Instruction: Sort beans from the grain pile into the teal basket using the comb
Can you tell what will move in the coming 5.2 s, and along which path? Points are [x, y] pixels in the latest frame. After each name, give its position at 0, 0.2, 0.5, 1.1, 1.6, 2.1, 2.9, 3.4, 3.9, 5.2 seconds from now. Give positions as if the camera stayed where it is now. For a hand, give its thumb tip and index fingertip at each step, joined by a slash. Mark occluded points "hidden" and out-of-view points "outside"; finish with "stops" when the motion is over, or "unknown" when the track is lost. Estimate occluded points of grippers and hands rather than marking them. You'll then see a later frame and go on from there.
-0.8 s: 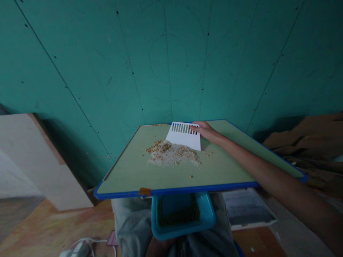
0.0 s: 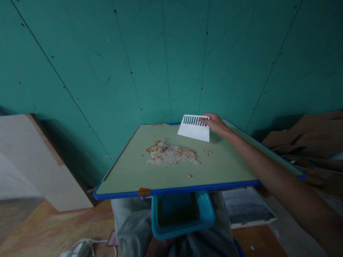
white slotted plastic comb: [195, 128] [201, 131] [206, 140] [194, 142] [188, 142] [183, 132] [178, 149] [178, 145] [178, 149] [175, 151]
pile of rice and yellow beans: [170, 153] [170, 153] [170, 153] [170, 154] [168, 154] [169, 155] [169, 159] [168, 161] hidden hidden
left hand: [181, 223]/[178, 216] [176, 211]/[177, 205] [176, 218]/[176, 210] [174, 217]/[176, 209] [175, 216]/[176, 208] [174, 215]/[176, 207] [175, 215]/[176, 208] [174, 213]/[175, 206] [172, 203]/[175, 198] [171, 207]/[174, 201]
right hand: [199, 119]/[200, 122] [206, 124]/[208, 126] [211, 132]/[211, 133] [199, 137]/[193, 136] [194, 136]/[190, 134] [191, 123]/[193, 125] [182, 137]/[183, 140] [183, 134]/[183, 137] [181, 137]/[181, 140] [179, 138]/[178, 141]

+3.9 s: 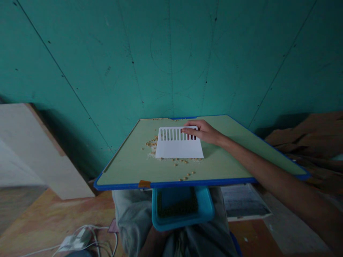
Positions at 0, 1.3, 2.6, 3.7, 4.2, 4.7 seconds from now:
white slotted plastic comb: [179, 143] [176, 145] [173, 156] [172, 164] [170, 162] [213, 136]
teal plastic basket: [182, 207] [182, 207] hidden [188, 209] [192, 211] [188, 209]
right hand: [184, 131]/[183, 134] [181, 132]/[180, 135] [178, 140]/[178, 143] [176, 146]/[177, 148] [177, 143]/[177, 145] [217, 122]/[216, 125]

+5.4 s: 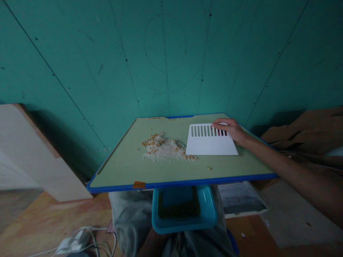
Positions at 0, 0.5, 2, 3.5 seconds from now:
white slotted plastic comb: [210, 140] [208, 140] [204, 147] [202, 153]
right hand: [213, 126]/[213, 128] [212, 125]/[212, 128] [206, 132]/[207, 136] [204, 137]/[204, 140]

